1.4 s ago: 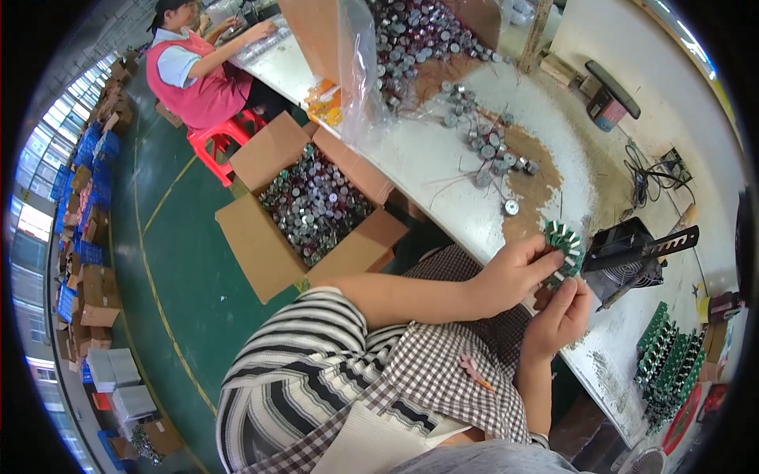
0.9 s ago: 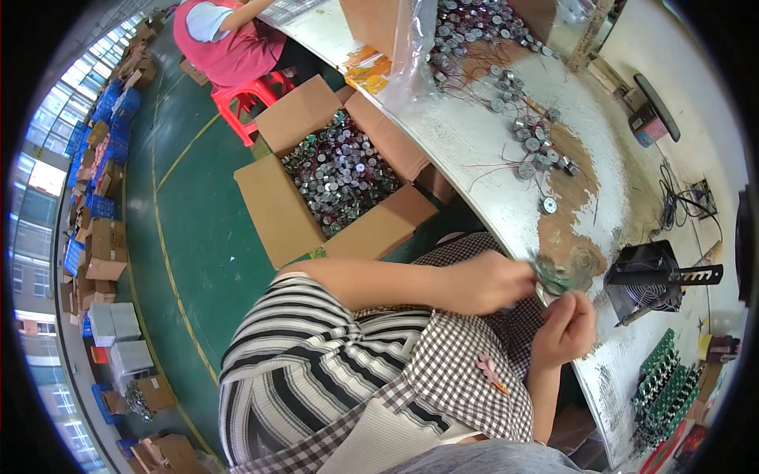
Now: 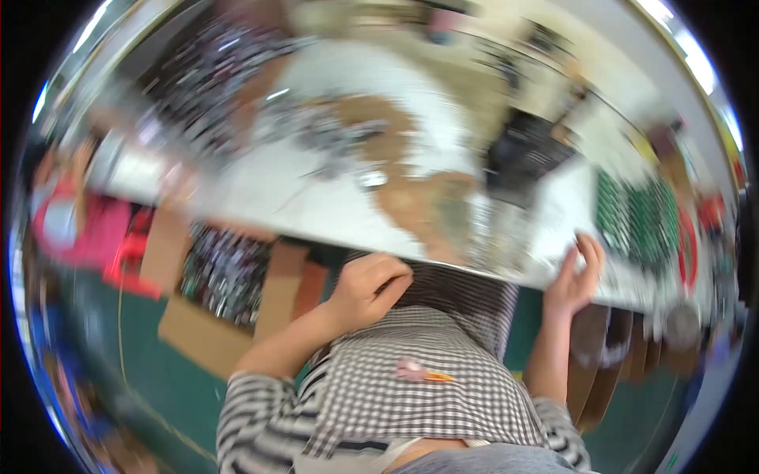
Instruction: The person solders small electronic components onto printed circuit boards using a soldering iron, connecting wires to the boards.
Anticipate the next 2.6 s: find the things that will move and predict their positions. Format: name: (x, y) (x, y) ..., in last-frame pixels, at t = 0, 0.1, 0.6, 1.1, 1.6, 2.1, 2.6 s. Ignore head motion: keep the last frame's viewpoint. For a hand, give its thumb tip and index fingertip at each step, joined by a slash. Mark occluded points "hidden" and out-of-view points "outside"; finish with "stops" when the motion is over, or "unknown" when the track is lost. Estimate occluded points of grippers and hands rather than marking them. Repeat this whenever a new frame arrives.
green circuit board strip: hidden hidden hidden (622, 217) (531, 247) (511, 242) (529, 247)
green circuit board strip: hidden hidden (627, 221) (582, 213) stops
left hand: (399, 279)/(400, 272) (447, 295)/(450, 288) (495, 307)/(494, 304) (504, 309)/(502, 308) (526, 269)/(524, 280) (501, 285)/(495, 268) (348, 162)/(336, 135)
right hand: (572, 248)/(579, 236) (597, 248)/(605, 242) (612, 246)/(629, 240) (615, 246)/(620, 244) (540, 291)/(543, 293) (505, 290)/(510, 282) (540, 278)/(540, 277)

